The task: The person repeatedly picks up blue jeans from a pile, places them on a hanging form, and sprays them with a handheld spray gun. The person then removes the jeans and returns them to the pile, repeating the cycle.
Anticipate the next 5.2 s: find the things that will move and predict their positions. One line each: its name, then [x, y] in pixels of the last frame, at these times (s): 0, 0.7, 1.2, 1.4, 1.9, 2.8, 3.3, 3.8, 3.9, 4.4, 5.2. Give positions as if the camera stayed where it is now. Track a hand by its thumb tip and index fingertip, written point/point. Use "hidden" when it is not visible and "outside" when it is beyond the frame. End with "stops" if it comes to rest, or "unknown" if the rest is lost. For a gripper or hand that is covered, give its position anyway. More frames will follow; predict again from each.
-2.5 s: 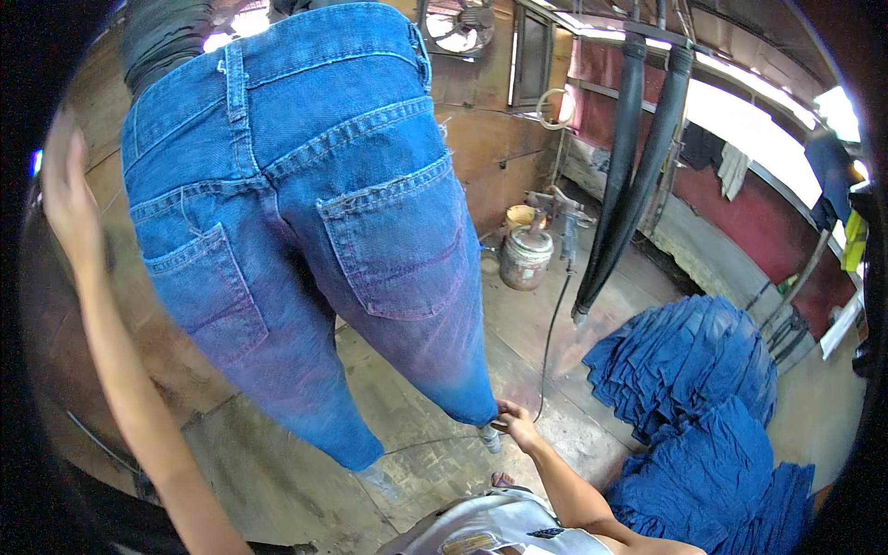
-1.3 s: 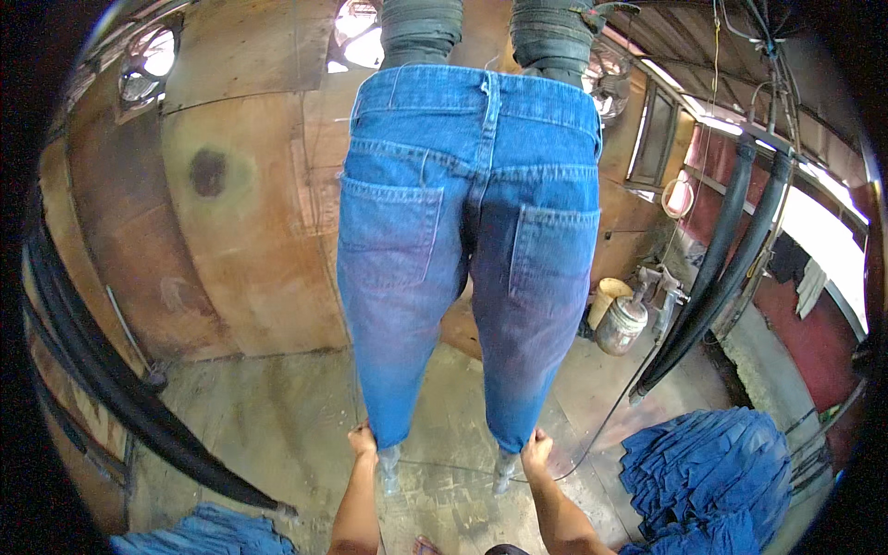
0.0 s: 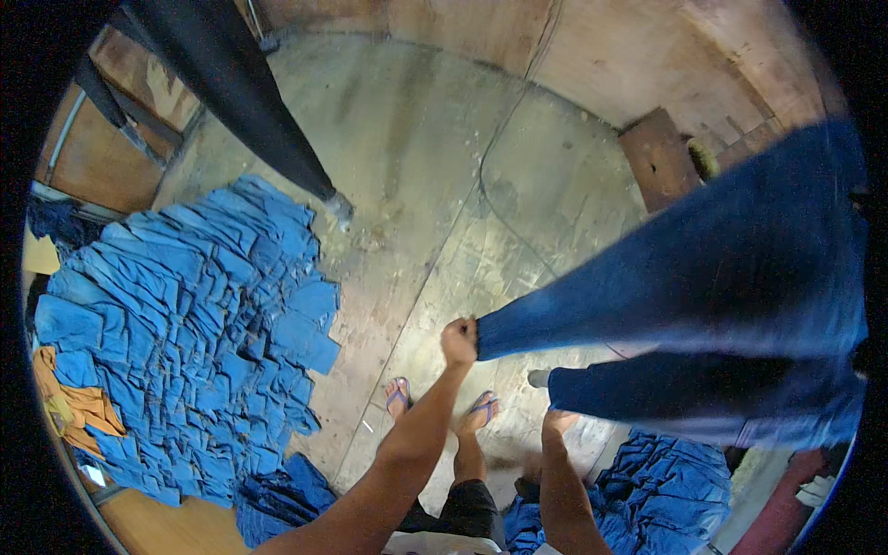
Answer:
blue jeans with purple sprayed patches: [721, 312] [424, 407] [411, 388] [431, 413] outside outside stops
blue denim jeans: hidden hidden hidden hidden hidden outside [520, 554] [514, 550] [521, 544] outside [441, 547]
left hand: [474, 315]/[471, 331] [339, 442]/[328, 445] [334, 424]/[329, 397] [425, 486]/[425, 454] unknown
right hand: [580, 397]/[576, 381] [465, 437]/[470, 442] [423, 499]/[422, 500] [511, 536]/[496, 532] unknown

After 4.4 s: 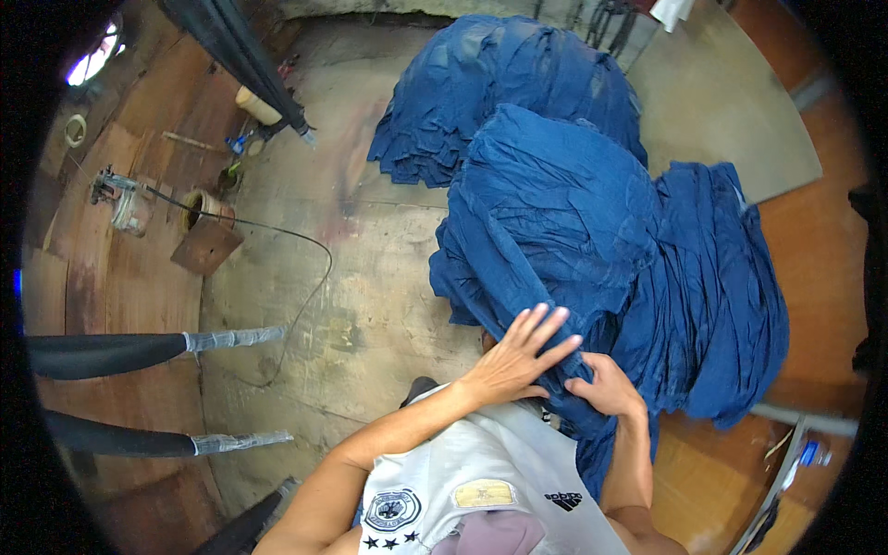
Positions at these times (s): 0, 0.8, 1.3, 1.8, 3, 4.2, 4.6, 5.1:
blue denim jeans: [534, 326] [493, 404] [609, 485] [589, 456] stops
blue denim jeans: hidden hidden hidden hidden [536, 282] [553, 374] [556, 476] [656, 531]
left hand: [544, 393]/[576, 337] [518, 433]/[522, 411] [426, 419]/[416, 421] [440, 433]/[434, 435] [399, 420]/[399, 427] [558, 472]/[560, 451] [595, 494]/[586, 503] [521, 434]/[513, 428]
right hand: [571, 386]/[565, 372] [521, 515]/[520, 512] outside [540, 545]/[541, 547] [625, 276]/[635, 263] [606, 492]/[612, 447] [582, 523]/[580, 515] outside

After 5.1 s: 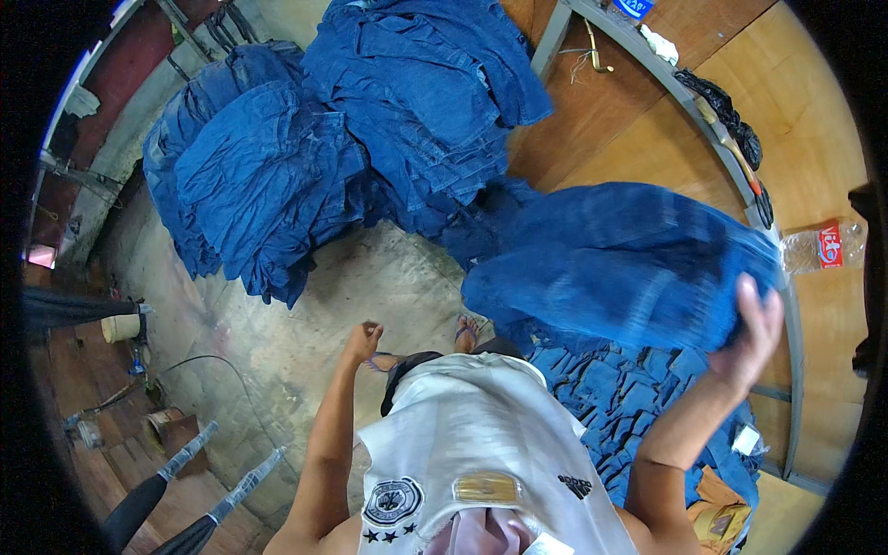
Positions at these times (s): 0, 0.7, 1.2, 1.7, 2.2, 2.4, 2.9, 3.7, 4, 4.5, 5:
blue denim jeans: [624, 266] [521, 263] [521, 263] [521, 263] hidden hidden hidden hidden hidden hidden hidden
blue denim jeans with open fly: hidden [270, 161] [270, 161] [274, 170] [247, 156] [234, 172] [311, 362] [296, 377] [268, 380] [230, 470] [252, 437]
left hand: [379, 326]/[377, 328] [345, 386]/[348, 387] [316, 424]/[322, 426] [325, 412]/[335, 414] [297, 383]/[306, 387] [242, 350]/[249, 351] [282, 383]/[296, 396] [267, 432]/[276, 436] [237, 453]/[246, 452] [212, 533]/[218, 528] [259, 497]/[261, 494]
right hand: [742, 286]/[741, 267] [516, 403]/[517, 403] [398, 233]/[401, 236] [304, 126]/[313, 126] [245, 100]/[256, 100] [211, 200]/[213, 192] [260, 382]/[254, 374] [247, 356]/[238, 353] [211, 370]/[210, 369] [169, 474]/[170, 465] [213, 461]/[216, 454]

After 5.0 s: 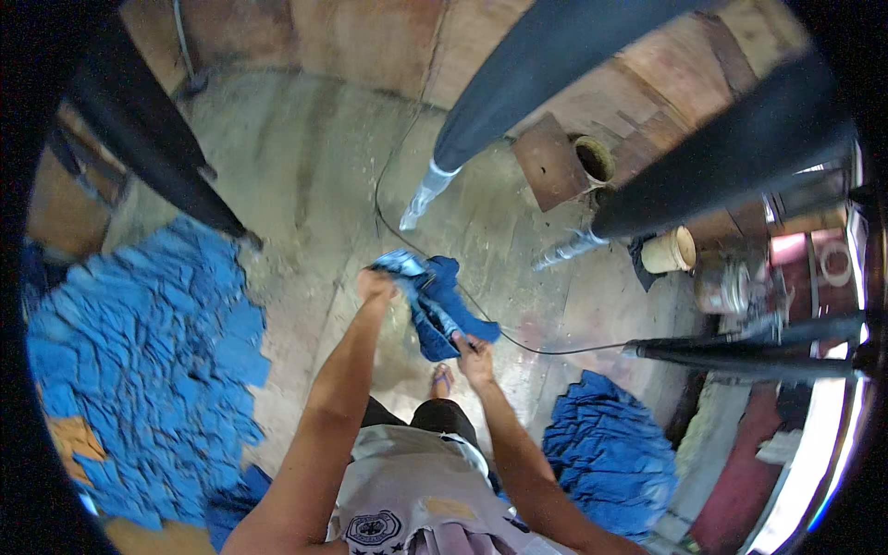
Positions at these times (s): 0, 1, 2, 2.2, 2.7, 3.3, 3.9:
blue denim jeans with open fly: [437, 305] [358, 295] [555, 190] [599, 118] [598, 105] [637, 52] [632, 23]
left hand: [383, 270]/[384, 275] [308, 282]/[314, 289] [520, 58]/[524, 73] outside unknown
right hand: [462, 329]/[460, 341] [417, 280]/[418, 281] [704, 185]/[687, 192] [792, 130]/[774, 123] [803, 116]/[792, 127] [797, 174]/[767, 196] [800, 97]/[774, 108]

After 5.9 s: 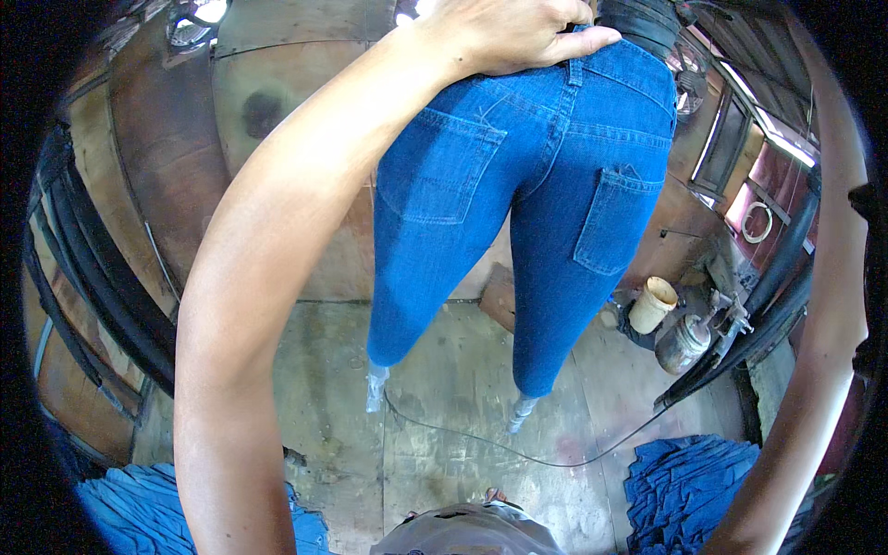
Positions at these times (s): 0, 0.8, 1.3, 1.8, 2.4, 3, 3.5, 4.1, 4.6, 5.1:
blue denim jeans with open fly: [520, 180] [610, 270] [514, 285] [655, 340] [636, 372] [622, 341] [627, 326] [570, 280] [638, 339] [657, 431]
metal spray gun with canister: [701, 334] [701, 334] [692, 325] [699, 353] [732, 480] [614, 491] [653, 448] [677, 438] [614, 471] [579, 520]
black inflatable two-legged form: [520, 160] [570, 225] [500, 235] [603, 272] [601, 282] [598, 259] [599, 256] [553, 227] [626, 276] [653, 366]
left hand: [606, 42]/[564, 19] [515, 25]/outside outside [650, 63]/outside [618, 85]/[516, 26] [595, 64]/[488, 22] [573, 45]/[516, 24] [474, 22]/[441, 18] [598, 51]/[477, 19] [660, 138]/[601, 74]

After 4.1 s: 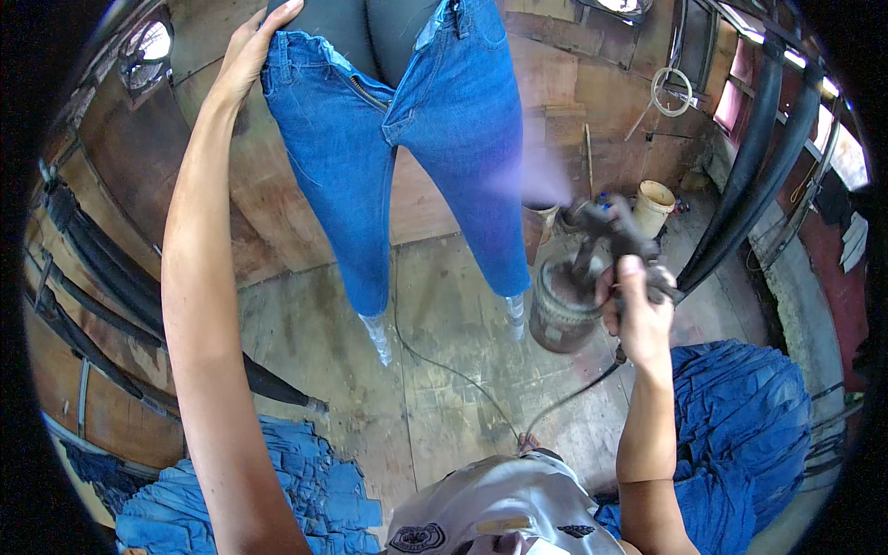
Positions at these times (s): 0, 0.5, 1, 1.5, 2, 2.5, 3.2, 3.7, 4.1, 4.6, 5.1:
blue denim jeans with open fly: [400, 132] [419, 138] [401, 175] [385, 188] [413, 156] [410, 112] [390, 148] [386, 140] stops
metal spray gun with canister: [586, 275] [522, 311] [521, 384] [537, 323] [548, 349] [603, 262] [541, 273] [514, 198] [545, 232] [543, 292] [522, 330]
black inflatable two-legged form: [395, 104] [421, 106] [401, 142] [384, 156] [409, 123] [404, 80] [382, 117] [382, 109] stops
left hand: [287, 7]/[287, 8] outside/[287, 5] [343, 12]/[327, 1] [376, 10]/outside outside outside outside unknown
right hand: [619, 255]/[604, 249] [527, 321]/[526, 277] [498, 362]/[504, 366] [563, 340]/[549, 340] [549, 336]/[537, 310] [627, 234]/[619, 249] [545, 234]/[538, 214] [529, 179]/[527, 141] [589, 213]/[568, 206] [547, 283]/[539, 230] [500, 307]/[492, 264]

